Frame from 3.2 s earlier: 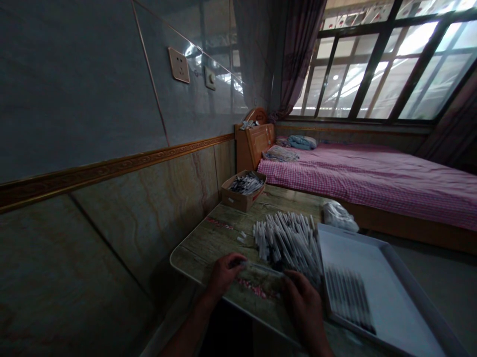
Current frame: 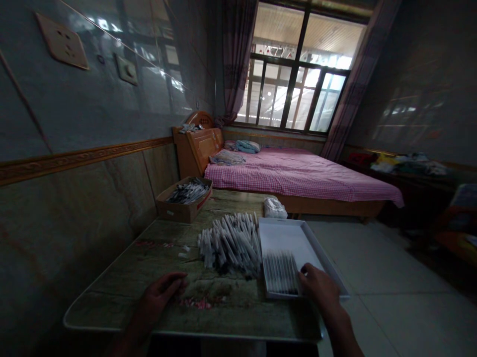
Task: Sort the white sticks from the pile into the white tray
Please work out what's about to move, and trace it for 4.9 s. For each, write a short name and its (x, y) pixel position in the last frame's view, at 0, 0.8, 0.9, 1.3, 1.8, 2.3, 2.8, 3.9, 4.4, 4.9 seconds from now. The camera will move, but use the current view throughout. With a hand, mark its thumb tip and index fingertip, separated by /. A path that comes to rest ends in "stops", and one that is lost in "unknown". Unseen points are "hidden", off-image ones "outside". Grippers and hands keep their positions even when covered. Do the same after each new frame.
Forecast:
white pen-like stick: hidden hidden hidden hidden hidden hidden hidden (199, 243) (175, 267) (172, 265)
thin dark pen refill: hidden hidden hidden hidden hidden hidden (201, 274) (213, 271) (204, 277) (201, 280)
left hand: (184, 279)/(185, 277) (182, 280)/(185, 279) (183, 281)/(186, 280) (182, 283)/(186, 280) (183, 284)/(188, 282) (183, 286)/(190, 283) (183, 273)/(189, 266) (201, 252)/(202, 245) (180, 262)/(180, 267) (178, 263)/(178, 268)
right hand: (302, 272)/(303, 276) (294, 268)/(294, 268) (274, 272)/(272, 269) (235, 266)/(232, 260) (235, 261)/(231, 259) (239, 256)/(236, 262) (213, 289)/(209, 294) (220, 281)/(215, 287) (216, 289)/(211, 290) (214, 292)/(209, 294)

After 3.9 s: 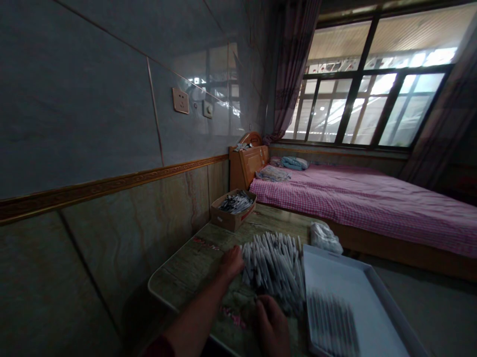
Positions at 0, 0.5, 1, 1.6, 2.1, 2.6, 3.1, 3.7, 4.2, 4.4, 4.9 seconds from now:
white pen-like stick: (240, 254) (220, 270) (218, 267) (213, 267) (215, 269) (215, 276) (212, 279) (211, 277) (223, 282) (226, 283) (229, 284)
thin dark pen refill: (251, 288) (243, 291) (240, 292) (237, 293) (235, 295) hidden hidden hidden hidden hidden hidden
left hand: (241, 263)/(242, 257) (224, 267)/(223, 271) (222, 267)/(222, 272) (221, 267)/(220, 272) (220, 273)/(224, 276) (217, 283)/(222, 284) (214, 277)/(217, 276) (218, 278)/(217, 277) (231, 282)/(228, 280) (235, 283)/(233, 282) (237, 285)/(235, 283)
right hand: (258, 302)/(252, 306) (253, 308)/(248, 308) (251, 311)/(245, 310) (250, 312)/(246, 309) (245, 313)/(240, 306) (219, 294)/(227, 289) (240, 275)/(237, 277) (239, 278)/(233, 280) (247, 287)/(244, 286) stops

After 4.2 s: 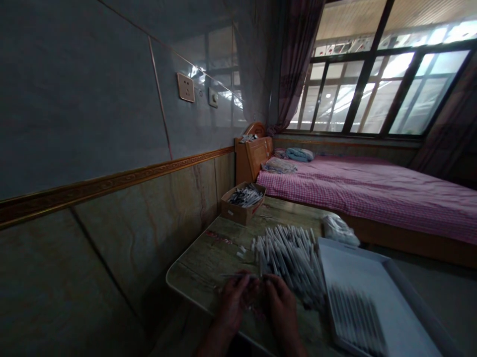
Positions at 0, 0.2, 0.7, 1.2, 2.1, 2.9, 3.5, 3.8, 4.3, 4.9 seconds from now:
white pen-like stick: (242, 276) (246, 277) (249, 278) (250, 278) (247, 280) (252, 285) (251, 283) (251, 284) (252, 284) (263, 273)
left hand: (251, 276)/(247, 274) (256, 278)/(253, 276) (258, 279)/(255, 277) (260, 280)/(259, 280) (260, 284)/(258, 284) (266, 290)/(262, 290) (264, 288)/(260, 289) (265, 288)/(261, 290) (267, 291)/(263, 292) (248, 274)/(250, 269)
right hand: (267, 281)/(263, 280) (269, 281)/(264, 279) (269, 281)/(263, 279) (268, 281)/(263, 279) (269, 289)/(267, 299) unknown

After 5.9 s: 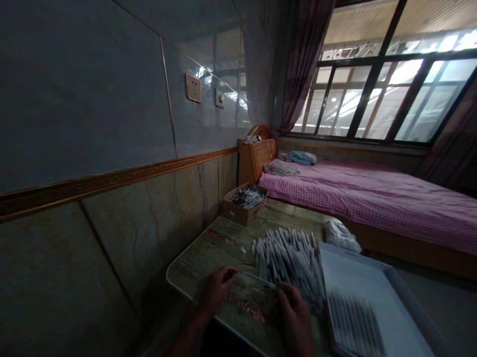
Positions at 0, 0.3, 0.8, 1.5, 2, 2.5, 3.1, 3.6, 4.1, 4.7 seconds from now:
white pen-like stick: (259, 281) (256, 281) (254, 282) (247, 285) (247, 288) (256, 284) (423, 335) (402, 341) (392, 337) (378, 329)
left hand: (235, 278)/(239, 274) (234, 280)/(238, 275) (235, 280)/(237, 274) (236, 281)/(235, 280) (237, 283)/(236, 284) (238, 279)/(238, 267) (239, 277)/(238, 273) stops

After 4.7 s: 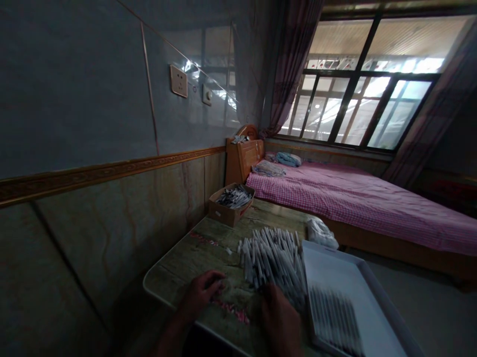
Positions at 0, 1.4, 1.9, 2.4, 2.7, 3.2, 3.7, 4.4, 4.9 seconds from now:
white pen-like stick: hidden (237, 278) (217, 275) (213, 275) (215, 275) (214, 276) (219, 279) (233, 281) (249, 283)
left hand: (223, 282)/(224, 279) (237, 277)/(240, 271) (218, 271)/(220, 274) (216, 270)/(217, 273) (221, 274)/(220, 276) (220, 274)/(217, 275) (224, 278)/(221, 276) (240, 279)/(236, 277) (251, 281)/(246, 280)
right hand: (269, 299)/(264, 296) (254, 292)/(247, 287) (254, 301)/(245, 286) (260, 308)/(250, 293) (267, 311)/(256, 291) (264, 288)/(258, 280) (269, 300)/(260, 300) (270, 292)/(266, 291) (275, 290)/(271, 290)

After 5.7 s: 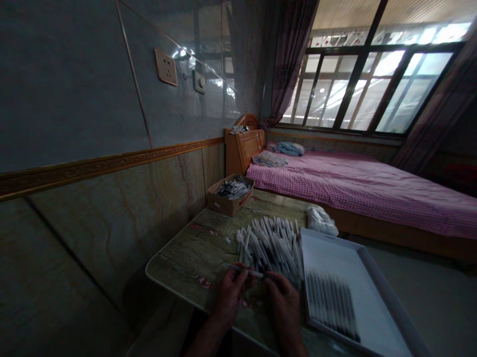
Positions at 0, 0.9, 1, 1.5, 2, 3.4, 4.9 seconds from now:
white pen-like stick: (250, 273) (250, 272) (250, 272) (249, 271) (251, 272) (247, 274) (260, 265)
left hand: (247, 270)/(244, 268) (246, 269)/(244, 269) (247, 269)/(244, 269) (246, 268)/(243, 268) (247, 269)/(244, 269) (249, 273)/(246, 273) (225, 246)/(235, 243)
right hand: (267, 279)/(266, 276) (268, 279)/(266, 275) (268, 280)/(266, 275) (268, 278)/(264, 274) (267, 279)/(266, 274) (267, 282)/(262, 294) (272, 279)/(267, 277)

